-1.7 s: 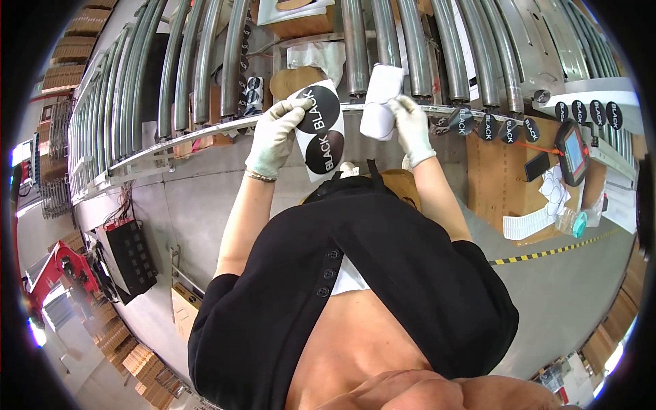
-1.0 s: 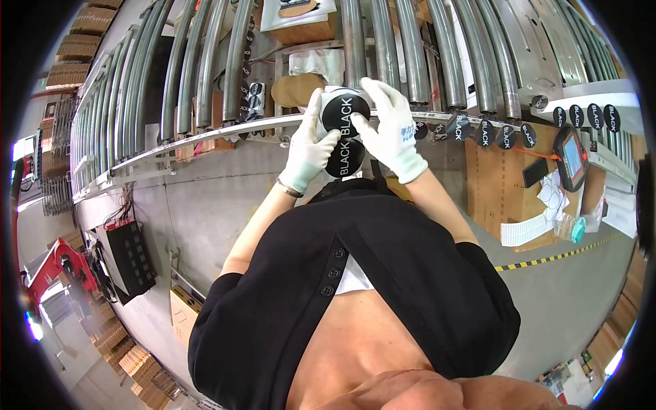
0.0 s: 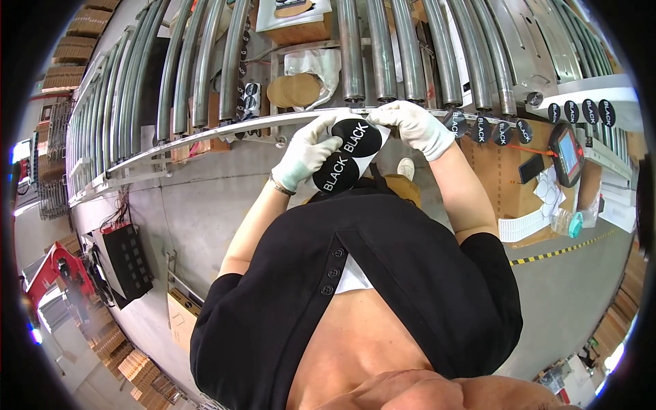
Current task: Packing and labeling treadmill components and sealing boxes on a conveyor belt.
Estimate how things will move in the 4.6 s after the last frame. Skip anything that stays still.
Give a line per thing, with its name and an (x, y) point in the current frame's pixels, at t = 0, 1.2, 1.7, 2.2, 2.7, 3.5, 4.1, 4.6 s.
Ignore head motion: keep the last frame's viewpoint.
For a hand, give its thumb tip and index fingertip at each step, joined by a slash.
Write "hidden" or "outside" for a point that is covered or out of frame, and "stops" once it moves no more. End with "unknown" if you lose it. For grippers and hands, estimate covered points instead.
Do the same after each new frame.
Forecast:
bunch of white sticker backing sheets: (350, 147) (346, 145) (337, 140) (333, 134) (336, 131) (336, 126) (317, 122) (325, 119)
round BLACK sticker: (357, 137) (353, 137) (346, 137) (343, 132) (344, 131) (346, 127) (390, 103) (420, 125)
round BLACK sticker: (335, 174) (333, 177) (335, 178) (335, 175) (338, 173) (340, 167) (319, 134) (330, 157)
left hand: (340, 139)/(344, 114) (339, 131)/(341, 127) (332, 109)/(338, 114) (336, 107)/(341, 107) (337, 108)/(342, 108) (340, 106)/(344, 107) (303, 100)/(314, 91) (307, 99)/(317, 90)
right hand: (374, 116)/(363, 120) (364, 107)/(364, 114) (356, 127)/(359, 115) (350, 125)/(341, 108) (349, 123)/(347, 107) (351, 119)/(350, 107) (388, 114)/(398, 102) (429, 115)/(431, 119)

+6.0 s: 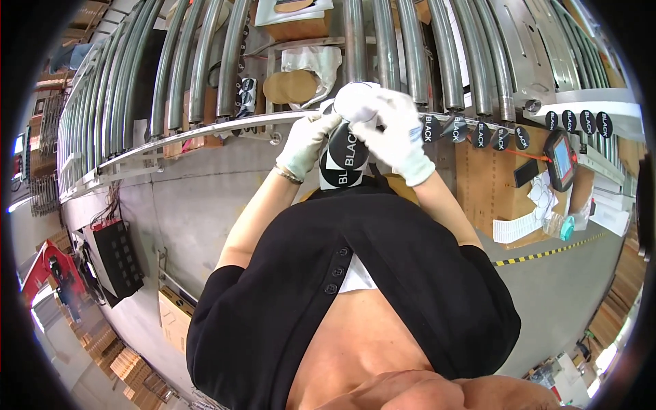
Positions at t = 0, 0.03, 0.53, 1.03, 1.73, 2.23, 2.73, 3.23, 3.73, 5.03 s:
bunch of white sticker backing sheets: (347, 125) (346, 123) (344, 117) (313, 122) (345, 119) (340, 117) (334, 123) (329, 118) (330, 127) (327, 150)
round BLACK sticker: (348, 149) (348, 147) (339, 144) (399, 132) hidden hidden hidden hidden hidden hidden
round BLACK sticker: hidden hidden hidden hidden hidden (327, 105) (337, 112) (330, 113) (337, 126) (337, 137)
round BLACK sticker: hidden hidden hidden hidden hidden (334, 149) (329, 150) (326, 143) (316, 152) (325, 175)
left hand: (337, 117)/(343, 119) (337, 117)/(344, 117) (334, 118)/(340, 117) (294, 110)/(298, 107) (334, 123)/(331, 127) (317, 120)/(323, 117) (328, 127)/(337, 110) (324, 123)/(317, 83) (323, 125)/(322, 95) (320, 108)/(327, 110)
right hand: (370, 113)/(374, 89) (358, 126)/(359, 101) (349, 136)/(343, 122) (406, 126)/(406, 128) (371, 121)/(365, 120) (371, 117)/(369, 112) (360, 104)/(358, 83) (349, 109)/(345, 93) (349, 114)/(346, 106) (342, 119)/(338, 105)

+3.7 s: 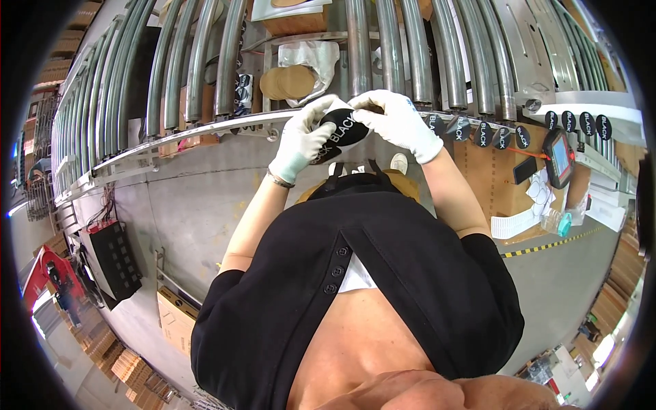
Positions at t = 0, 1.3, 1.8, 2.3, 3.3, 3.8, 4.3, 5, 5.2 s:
bunch of white sticker backing sheets: (338, 127) (335, 151) (333, 156) (332, 159) (286, 145) (300, 146) (330, 146) (364, 143) (370, 138)
round BLACK sticker: (345, 126) (345, 137) (338, 144) (336, 146) (376, 136) (367, 122) (410, 122) stops
round BLACK sticker: (324, 153) (333, 176) (337, 179) (337, 181) (297, 167) (308, 172) (328, 175) (371, 169) (371, 164)
left hand: (330, 125)/(330, 93) (328, 107)/(334, 109) (328, 118)/(336, 118) (328, 124)/(333, 125) (266, 131)/(274, 127) (276, 124)/(286, 121) (307, 124)/(319, 121) (344, 136)/(347, 137) (356, 137)/(359, 140)
right hand: (359, 114)/(355, 106) (351, 119)/(347, 104) (336, 133)/(336, 122) (335, 137)/(335, 124) (375, 126)/(376, 123) (372, 116)/(367, 133) (344, 134)/(343, 128) (379, 118)/(376, 116) (388, 113)/(385, 110)

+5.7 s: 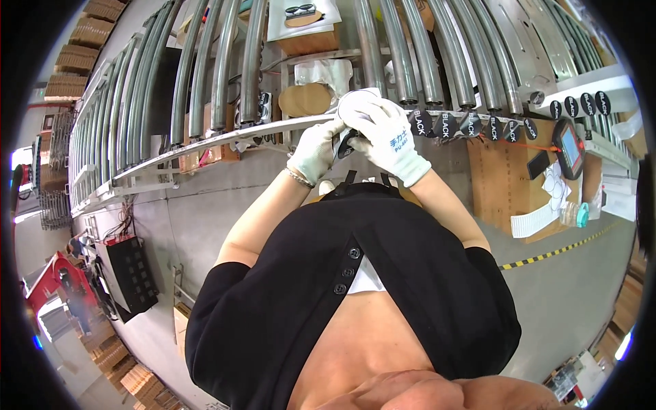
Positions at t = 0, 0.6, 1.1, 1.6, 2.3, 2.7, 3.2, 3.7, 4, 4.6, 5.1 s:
bunch of white sticker backing sheets: (352, 113) (335, 133) (284, 144) (286, 148) (329, 104) (298, 94) (269, 111) (254, 121) (259, 121) (263, 124) (269, 125)
round BLACK sticker: (345, 142) (334, 157) (379, 146) (379, 128) hidden hidden hidden hidden hidden hidden hidden
left hand: (347, 128)/(352, 120) (314, 124)/(323, 125) (268, 128)/(278, 125) (270, 128)/(281, 129) (318, 121)/(313, 123) (293, 117)/(287, 120) (267, 133)/(264, 129) (259, 143)/(256, 137) (260, 142)/(256, 136) (262, 144)/(259, 140) (253, 134)/(254, 130)
right hand: (357, 141)/(349, 118) (345, 147)/(343, 136) (383, 142)/(386, 144) (375, 123)/(377, 126) (349, 108)/(359, 80) (317, 92)/(312, 56) (272, 110)/(277, 112) (235, 120)/(250, 129) (244, 117)/(240, 113) (249, 130)/(246, 120) (284, 94)/(291, 92)

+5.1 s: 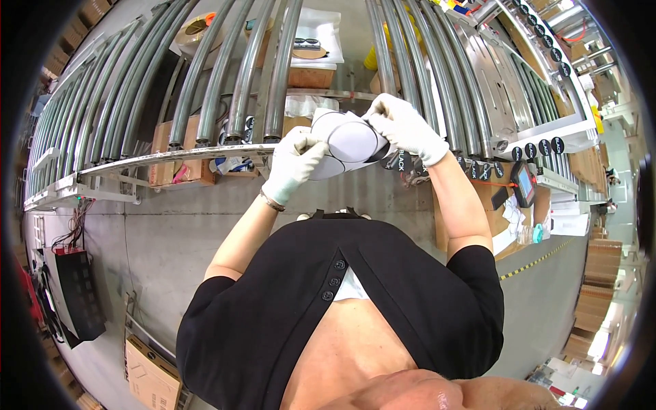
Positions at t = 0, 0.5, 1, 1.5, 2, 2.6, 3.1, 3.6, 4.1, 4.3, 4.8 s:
bunch of white sticker backing sheets: (343, 141) (307, 135) (310, 161) (302, 121) (299, 115) (239, 145) (257, 137) (280, 117) (287, 116) (281, 113) (284, 121)
round BLACK sticker: hidden (365, 125) (321, 144) (310, 115) (304, 114) (296, 144) (296, 155) hidden hidden hidden hidden
round BLACK sticker: hidden (327, 167) (307, 188) (309, 142) (312, 130) (258, 162) (279, 153) (294, 140) (294, 128) (289, 124) (290, 132)
left hand: (323, 146)/(321, 143) (290, 131)/(290, 110) (300, 115)/(309, 123) (297, 101)/(304, 101) (295, 115)/(296, 113) (221, 139)/(226, 139) (236, 128)/(240, 129) (258, 107)/(261, 111) (273, 116)/(275, 121) (270, 117)/(272, 122) (269, 128)/(273, 132)
right hand: (371, 118)/(372, 118) (367, 96)/(364, 94) (315, 122)/(304, 110) (310, 107)/(300, 94) (305, 102)/(297, 94) (293, 143)/(290, 138) (295, 153)/(291, 139) (287, 110)/(285, 116) (290, 94)/(288, 99) (290, 114)/(281, 98) (291, 115)/(287, 105)

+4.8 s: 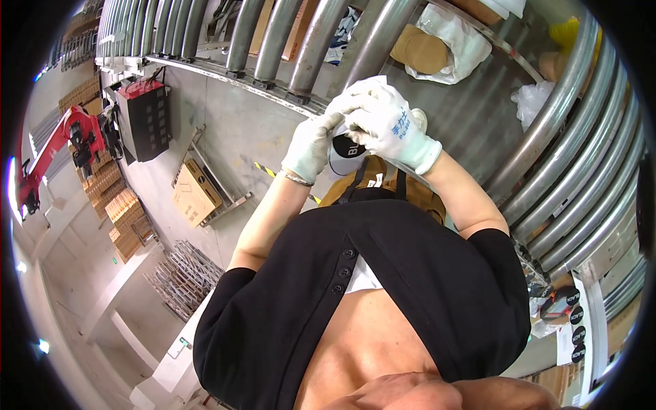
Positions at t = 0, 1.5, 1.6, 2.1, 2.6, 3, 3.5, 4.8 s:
bunch of white sticker backing sheets: (351, 121) (373, 138) (377, 151) (436, 246) (504, 322) (508, 332) (530, 308) (526, 296)
left hand: (334, 112)/(341, 114) (366, 182)/(369, 178) (366, 197)/(372, 194) (409, 255)/(429, 233) (486, 321)/(510, 333) (504, 340)/(510, 329) (526, 311)/(528, 305) (527, 299)/(527, 291)
right hand: (354, 132)/(352, 119) (408, 148)/(396, 121) (411, 163)/(399, 141) (449, 258)/(453, 231) (502, 322)/(513, 312) (508, 334)/(517, 326) (510, 317)/(507, 321) (520, 300)/(520, 296)

